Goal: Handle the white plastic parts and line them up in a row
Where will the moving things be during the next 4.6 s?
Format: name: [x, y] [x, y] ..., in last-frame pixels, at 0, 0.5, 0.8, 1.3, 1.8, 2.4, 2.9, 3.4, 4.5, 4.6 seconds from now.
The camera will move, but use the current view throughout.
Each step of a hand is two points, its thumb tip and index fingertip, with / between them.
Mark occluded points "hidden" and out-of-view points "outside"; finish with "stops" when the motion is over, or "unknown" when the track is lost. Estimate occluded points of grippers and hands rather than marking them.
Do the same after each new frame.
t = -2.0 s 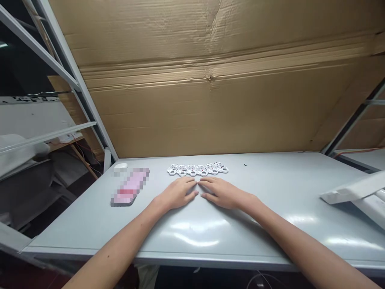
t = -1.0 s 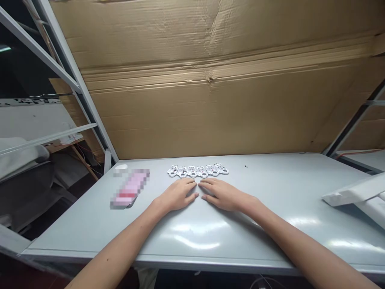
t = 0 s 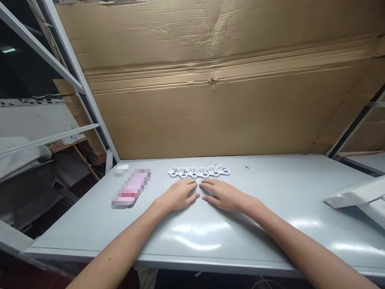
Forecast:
white plastic part: [174, 171] [174, 171] [174, 171] [173, 172] [173, 173] [187, 177] [201, 193] [199, 190] [197, 189] [193, 185]
left hand: [198, 194]/[199, 192] [198, 194]/[198, 193] [198, 193]/[199, 192] [182, 174]/[184, 167] [176, 177]/[176, 170] [194, 182]/[190, 169] [203, 201]/[202, 185] [205, 198]/[204, 188] [202, 198]/[199, 183] [198, 193]/[195, 179]
right hand: [202, 197]/[198, 192] [202, 196]/[198, 191] [203, 197]/[199, 191] [204, 197]/[200, 192] [204, 197]/[200, 192] [205, 196]/[200, 190] [206, 187]/[203, 188] [205, 183]/[202, 189] [231, 162]/[228, 163] [233, 165]/[230, 165]

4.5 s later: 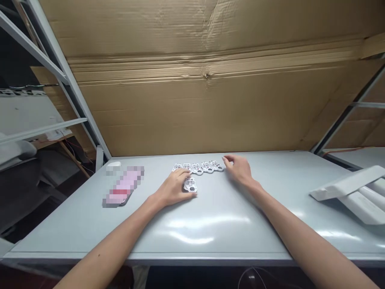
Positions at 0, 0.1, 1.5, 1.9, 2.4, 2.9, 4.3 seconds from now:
white plastic part: [190, 185] [187, 182] hidden [166, 170] stops
white plastic part: [177, 167] [177, 167] [178, 169] [186, 176] [193, 184] [195, 185] [178, 171]
left hand: [196, 194]/[192, 180] [192, 189]/[188, 176] [179, 175]/[180, 164] [190, 185]/[190, 166] [195, 192]/[195, 181] [195, 192]/[196, 181] [181, 176]/[178, 165]
right hand: [224, 158]/[221, 160] [227, 161]/[223, 162] [195, 188]/[193, 188] [198, 182]/[196, 183] [197, 184]/[194, 185] [197, 177]/[194, 180] [229, 165]/[226, 166]

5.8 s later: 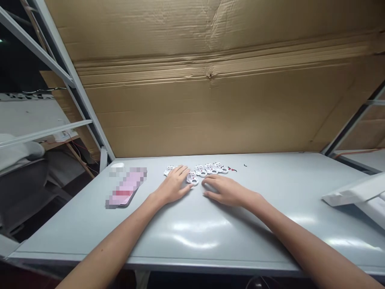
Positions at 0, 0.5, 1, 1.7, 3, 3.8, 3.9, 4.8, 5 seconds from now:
white plastic part: [192, 178] [198, 184] [199, 187] [199, 188] [200, 187] [191, 174] [190, 174] [190, 171] [190, 171]
left hand: [193, 185]/[194, 173] [194, 189]/[196, 180] [201, 195]/[200, 186] [201, 194]/[198, 187] [204, 204]/[205, 201] [194, 193]/[198, 185] [194, 193]/[198, 184] [197, 191]/[199, 185] [200, 197]/[199, 194]

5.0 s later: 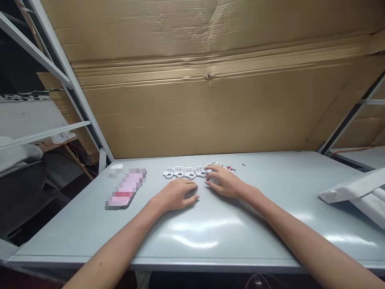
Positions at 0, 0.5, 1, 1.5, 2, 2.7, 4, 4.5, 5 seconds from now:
white plastic part: [200, 171] [200, 171] [202, 177] [197, 186] [199, 188] [199, 188] [201, 188] [202, 186] [203, 183]
small red strip: hidden hidden hidden hidden hidden [213, 164] hidden [233, 166] [232, 167]
left hand: [199, 196]/[198, 194] [201, 198]/[200, 192] [198, 194]/[199, 185] [197, 194]/[197, 180] [198, 193]/[199, 182] [198, 193]/[198, 184] [202, 203]/[204, 195] [203, 210]/[211, 196] [201, 206]/[209, 189]
right hand: [208, 181]/[206, 182] [206, 183]/[203, 179] [205, 180]/[200, 175] [203, 186]/[196, 182] [204, 185]/[200, 190] [212, 162]/[208, 160] [223, 159]/[220, 156] [235, 165]/[233, 167] [234, 164]/[230, 169]

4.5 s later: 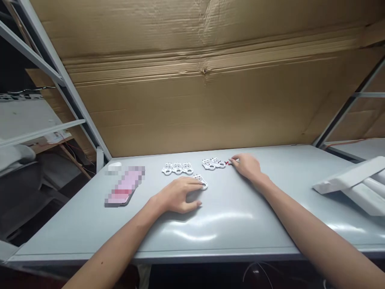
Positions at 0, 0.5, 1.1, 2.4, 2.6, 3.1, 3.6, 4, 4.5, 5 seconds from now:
white plastic part: [200, 181] [202, 178] [197, 175] [198, 166] stops
white plastic part: [209, 165] [209, 165] [209, 165] [209, 165] [209, 165] [210, 167] [210, 169] [200, 181] [201, 183] [197, 185]
left hand: [201, 204]/[209, 191] [200, 201]/[208, 185] [190, 182]/[190, 171] [183, 176]/[172, 166] [182, 176]/[172, 165] [192, 185]/[189, 173] [192, 185]/[191, 173] [190, 182]/[191, 175] [199, 190]/[199, 177] [199, 191]/[199, 177]
right hand: [233, 160]/[231, 163] [231, 160]/[228, 165] [202, 182]/[195, 180] [199, 181]/[194, 172] [200, 179]/[197, 168] [206, 173]/[203, 171] [211, 172]/[207, 170] [198, 183]/[198, 176] [205, 182]/[205, 186] [202, 176]/[198, 181]

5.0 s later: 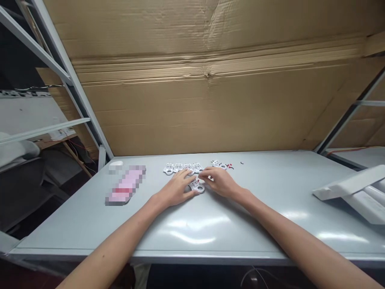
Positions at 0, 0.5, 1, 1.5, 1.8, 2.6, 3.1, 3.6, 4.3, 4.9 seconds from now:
white plastic part: [197, 185] [197, 186] [197, 186] [197, 188] [196, 186] [206, 183] [212, 172] [209, 167] stops
left hand: [198, 193]/[199, 178] [198, 192]/[198, 179] [198, 192]/[198, 179] [198, 193]/[198, 180] [192, 193]/[193, 182] [188, 182]/[188, 175] [184, 174]/[185, 170] [180, 171]/[182, 168] [180, 175]/[180, 168] [184, 176]/[185, 169]
right hand: [203, 177]/[198, 182] [212, 157]/[210, 160] [215, 165]/[212, 159] [228, 163]/[223, 157] [215, 167]/[210, 163] [207, 189]/[198, 179] [214, 176]/[209, 176] [211, 173]/[208, 176] [204, 178]/[201, 177] [223, 170]/[212, 159]

